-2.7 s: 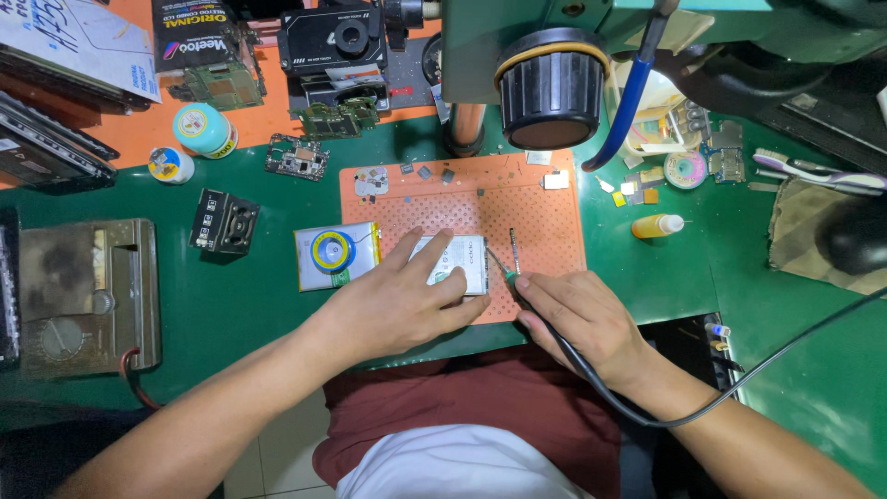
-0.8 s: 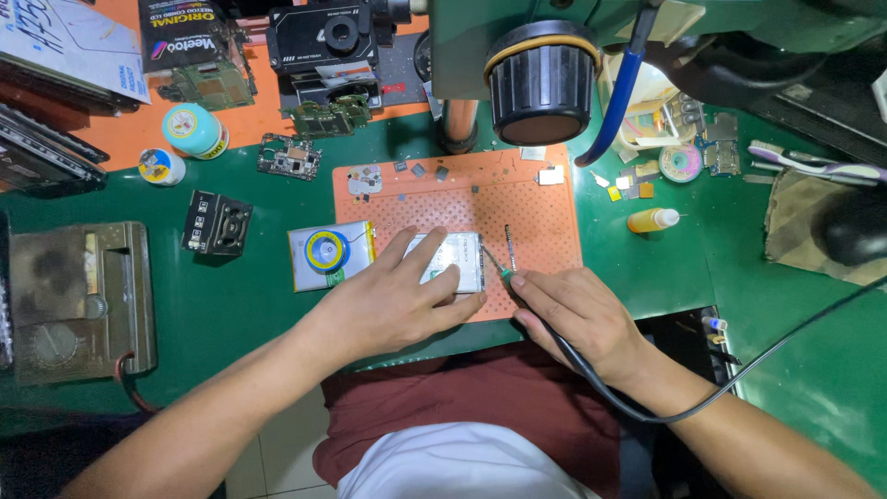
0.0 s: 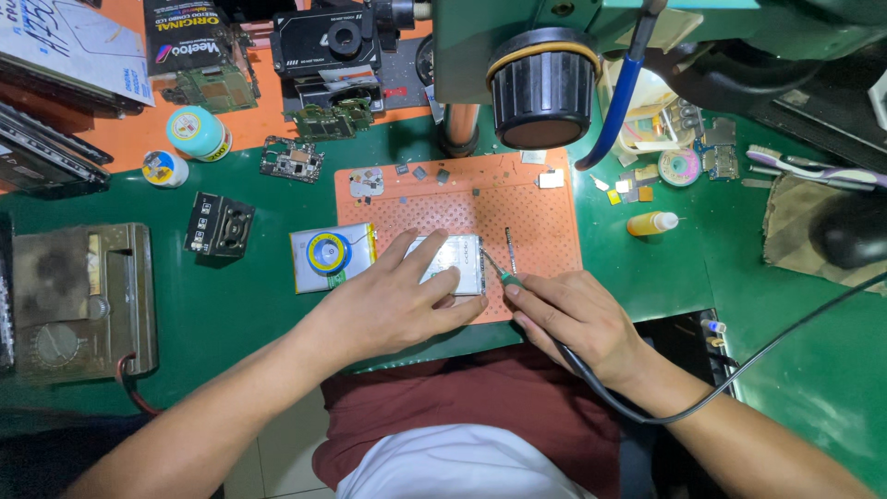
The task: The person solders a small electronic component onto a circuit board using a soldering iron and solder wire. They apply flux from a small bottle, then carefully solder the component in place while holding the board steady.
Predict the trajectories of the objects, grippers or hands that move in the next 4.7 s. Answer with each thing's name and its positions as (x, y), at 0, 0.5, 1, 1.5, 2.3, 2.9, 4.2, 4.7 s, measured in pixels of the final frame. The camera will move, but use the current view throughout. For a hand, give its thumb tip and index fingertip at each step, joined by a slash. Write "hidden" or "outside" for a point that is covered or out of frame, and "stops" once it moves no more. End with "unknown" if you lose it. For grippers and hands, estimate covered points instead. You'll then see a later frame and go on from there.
left hand: (458, 301)/(480, 299) (459, 297)/(484, 295) (459, 299)/(478, 291) (464, 303)/(463, 283) (450, 290)/(458, 262) (447, 299)/(443, 269) (441, 302)/(457, 247) (439, 302)/(458, 257)

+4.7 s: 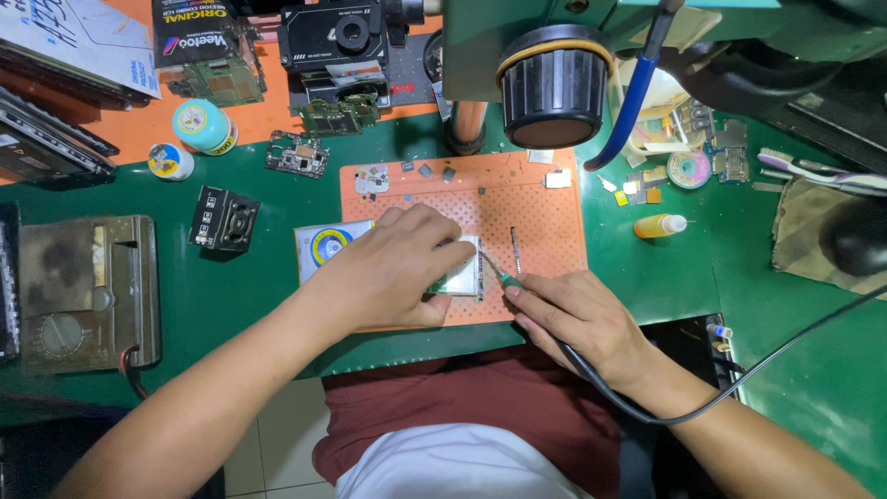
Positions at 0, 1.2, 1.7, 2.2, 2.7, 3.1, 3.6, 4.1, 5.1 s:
left hand: (443, 301)/(463, 256) (458, 303)/(476, 297) stops

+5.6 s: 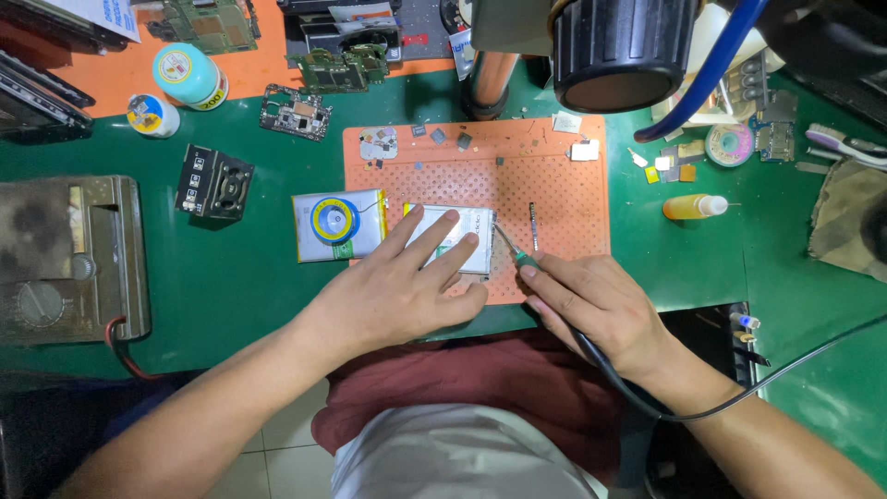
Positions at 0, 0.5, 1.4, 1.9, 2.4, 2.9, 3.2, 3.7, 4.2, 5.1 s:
left hand: (468, 275)/(487, 282) (451, 273)/(468, 222) (449, 283)/(463, 217) (449, 275)/(481, 208) (445, 273)/(472, 210) (453, 283)/(470, 222) (451, 280)/(471, 222) (448, 281)/(473, 218) (444, 276)/(484, 211) (480, 207)/(473, 193)

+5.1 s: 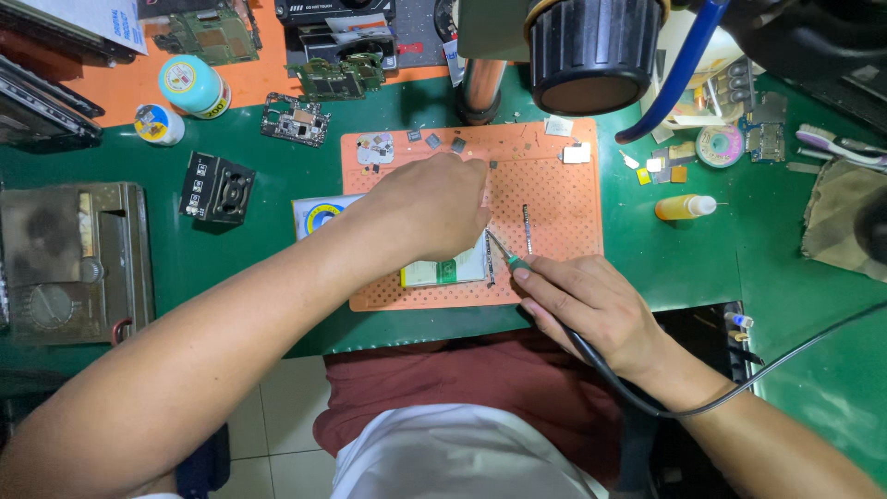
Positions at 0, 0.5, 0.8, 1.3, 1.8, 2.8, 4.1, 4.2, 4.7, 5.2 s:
left hand: (477, 211)/(470, 197) (475, 208)/(461, 216) (476, 207)/(465, 217) (481, 216)/(472, 218) (480, 211)/(470, 215) (480, 216)/(468, 221) (467, 275)/(468, 216) (463, 294)/(468, 221) (458, 286)/(469, 227) (468, 291)/(479, 279)

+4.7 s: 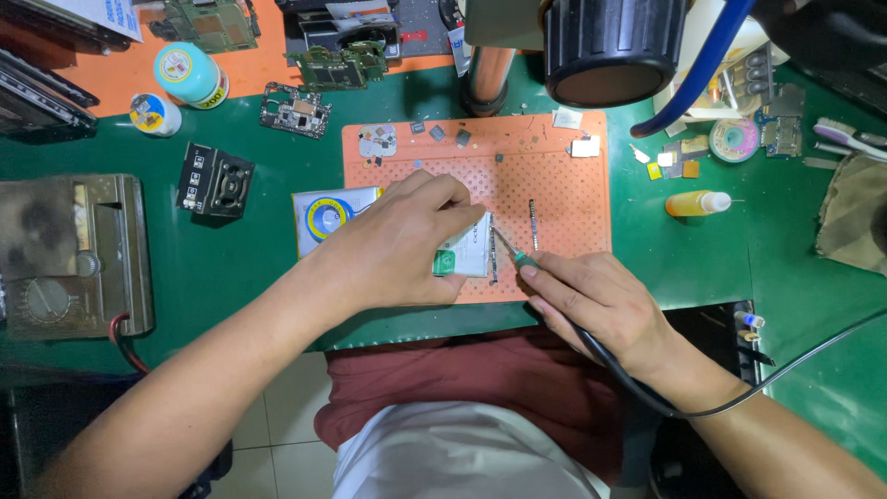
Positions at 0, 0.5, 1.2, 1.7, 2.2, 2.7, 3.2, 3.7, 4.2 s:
left hand: (461, 283)/(473, 223) (471, 288)/(482, 276) (469, 277)/(491, 284) stops

